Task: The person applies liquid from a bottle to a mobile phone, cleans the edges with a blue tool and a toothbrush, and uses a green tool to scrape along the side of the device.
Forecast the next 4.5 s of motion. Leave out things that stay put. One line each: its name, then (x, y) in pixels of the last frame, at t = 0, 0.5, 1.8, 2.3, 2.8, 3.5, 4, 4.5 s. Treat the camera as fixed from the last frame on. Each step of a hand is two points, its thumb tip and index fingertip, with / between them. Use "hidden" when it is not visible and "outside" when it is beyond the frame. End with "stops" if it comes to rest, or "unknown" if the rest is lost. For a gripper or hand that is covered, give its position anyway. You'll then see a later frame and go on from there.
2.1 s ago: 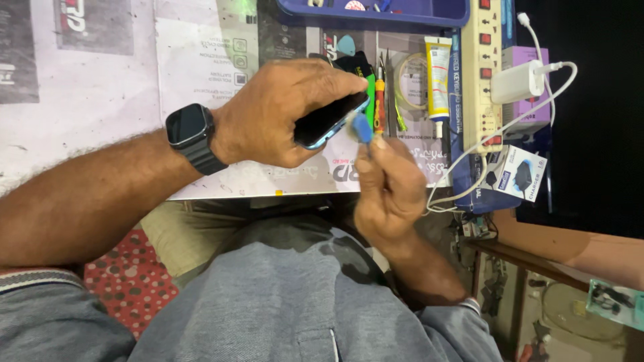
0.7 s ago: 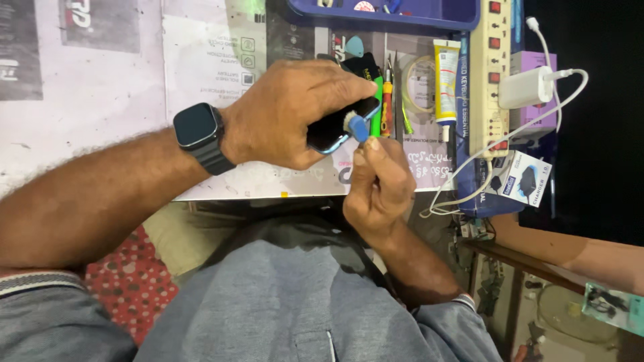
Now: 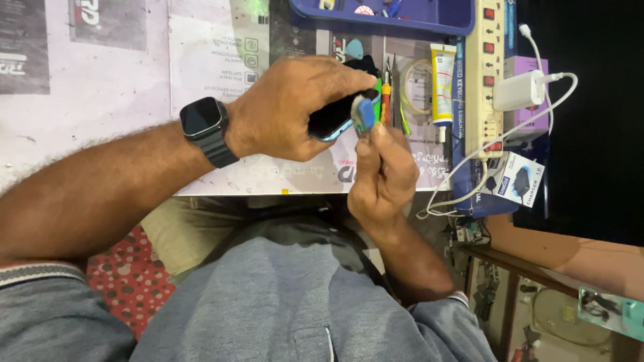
blue toothbrush: (368, 120) (363, 122) (360, 125) (365, 135) (361, 135) (365, 127) (379, 117) (377, 117)
right hand: (363, 144)/(376, 133) (361, 142)/(373, 132) (358, 146)/(371, 138) (370, 154)/(379, 143) (369, 152)/(376, 139) (368, 148)/(376, 136) (381, 143)/(391, 130) (379, 139)/(389, 126)

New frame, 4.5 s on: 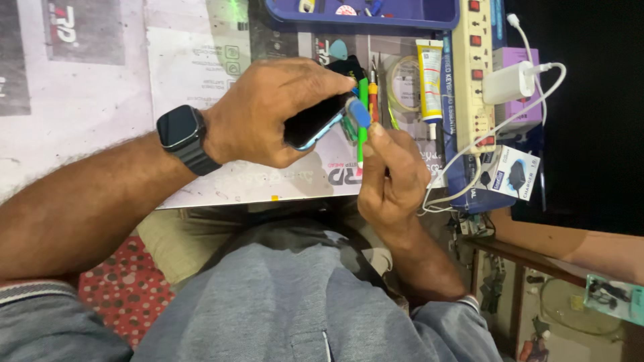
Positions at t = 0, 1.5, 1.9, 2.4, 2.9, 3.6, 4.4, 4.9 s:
light blue smartphone: (317, 121) (317, 116) (322, 118) (322, 117) (322, 122) (314, 116) (237, 63) (270, 75)
blue toothbrush: (363, 119) (342, 127) (344, 129) (344, 131) (380, 105) (348, 126) (316, 158) (316, 158)
left hand: (324, 124)/(352, 79) (328, 123)/(347, 79) (327, 124)/(347, 78) (331, 122)/(349, 79) (318, 135)/(351, 86) (319, 122)/(345, 74) (273, 58)/(260, 60) (283, 78)/(279, 60)
right hand: (367, 141)/(375, 127) (350, 148)/(359, 137) (355, 148)/(364, 138) (355, 149)/(358, 143) (379, 135)/(392, 118) (348, 146)/(354, 120) (372, 132)/(375, 119) (353, 146)/(366, 128)

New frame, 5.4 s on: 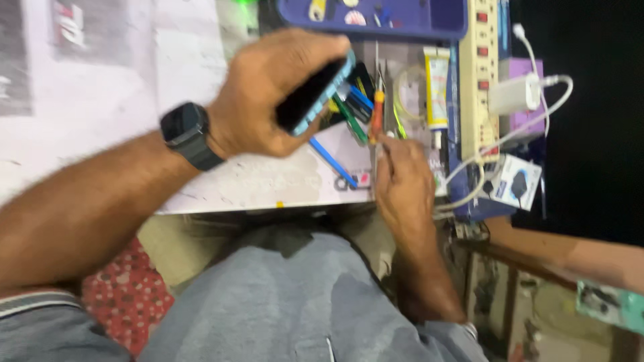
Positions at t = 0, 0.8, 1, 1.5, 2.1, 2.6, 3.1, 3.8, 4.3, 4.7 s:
light blue smartphone: (316, 94) (306, 93) (308, 100) (313, 91) (320, 103) (317, 103) (312, 120) (319, 123) (318, 130) (311, 129)
bright green utility knife: (389, 134) (410, 143) (418, 146) (380, 155) (391, 162) (424, 180) (359, 225) (369, 220) (374, 202) (367, 211)
left hand: (323, 97)/(339, 49) (300, 96)/(322, 62) (300, 99)/(327, 65) (314, 96)/(332, 51) (322, 100)/(342, 48) (316, 113)/(336, 54) (324, 124)/(326, 68) (357, 135)/(323, 72) (350, 132)/(324, 79) (355, 130)/(323, 81)
right hand: (381, 150)/(383, 131) (407, 150)/(414, 135) (404, 148)/(410, 121) (384, 164)/(388, 156) (384, 175)/(377, 164) (427, 192)/(433, 156) (387, 211)/(412, 180) (358, 203)/(376, 186) (353, 188)/(373, 175) (336, 197)/(354, 182)

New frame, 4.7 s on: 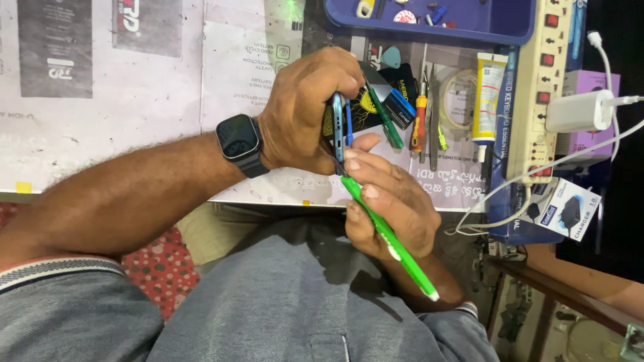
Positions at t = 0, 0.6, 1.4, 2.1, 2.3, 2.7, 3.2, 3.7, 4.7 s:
light blue smartphone: (337, 131) (343, 134) (346, 135) (344, 136) (343, 136) (341, 136) (340, 136) (351, 135) (347, 127)
bright green utility knife: (387, 235) (404, 234) (406, 234) (404, 234) (402, 235) (401, 234) (396, 235) (411, 234) (399, 219)
left hand: (383, 133)/(352, 83) (387, 138)/(352, 88) (383, 140)/(353, 89) (388, 148)/(356, 90) (378, 143)/(353, 90) (380, 144)/(349, 90) (376, 137)/(349, 92) (375, 121)/(355, 92) (363, 107)/(353, 79)
right hand: (357, 202)/(377, 189) (374, 203)/(402, 191) (375, 197)/(404, 193) (372, 202)/(402, 196) (369, 200)/(400, 195) (369, 200)/(398, 194) (364, 197)/(389, 192) (373, 187)/(401, 185) (372, 177)/(395, 175)

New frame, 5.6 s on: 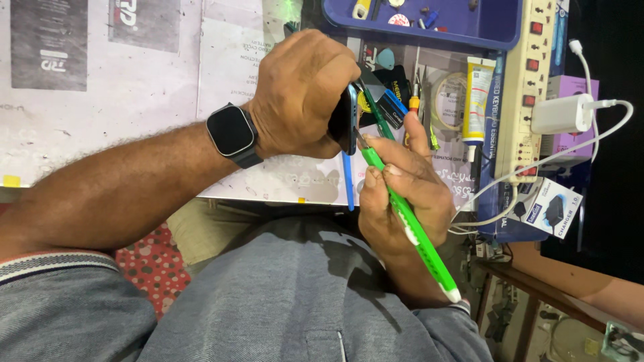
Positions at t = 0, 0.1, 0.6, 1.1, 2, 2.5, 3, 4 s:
bright green utility knife: (409, 220) (406, 219) (403, 217) (418, 223) (407, 221) (401, 222) (444, 249) (408, 208)
left hand: (353, 103)/(355, 65) (355, 102)/(355, 64) (352, 101)/(351, 66) (346, 101)/(357, 71) (349, 102)/(354, 73) (351, 105)/(355, 69) (343, 101)/(349, 66) (349, 102)/(345, 74)
right hand: (373, 168)/(398, 171) (372, 168)/(395, 170) (370, 167)/(396, 172) (375, 165)/(402, 167) (371, 166)/(397, 173) (370, 172)/(396, 176) (394, 186)/(416, 181) (371, 170)/(389, 162)

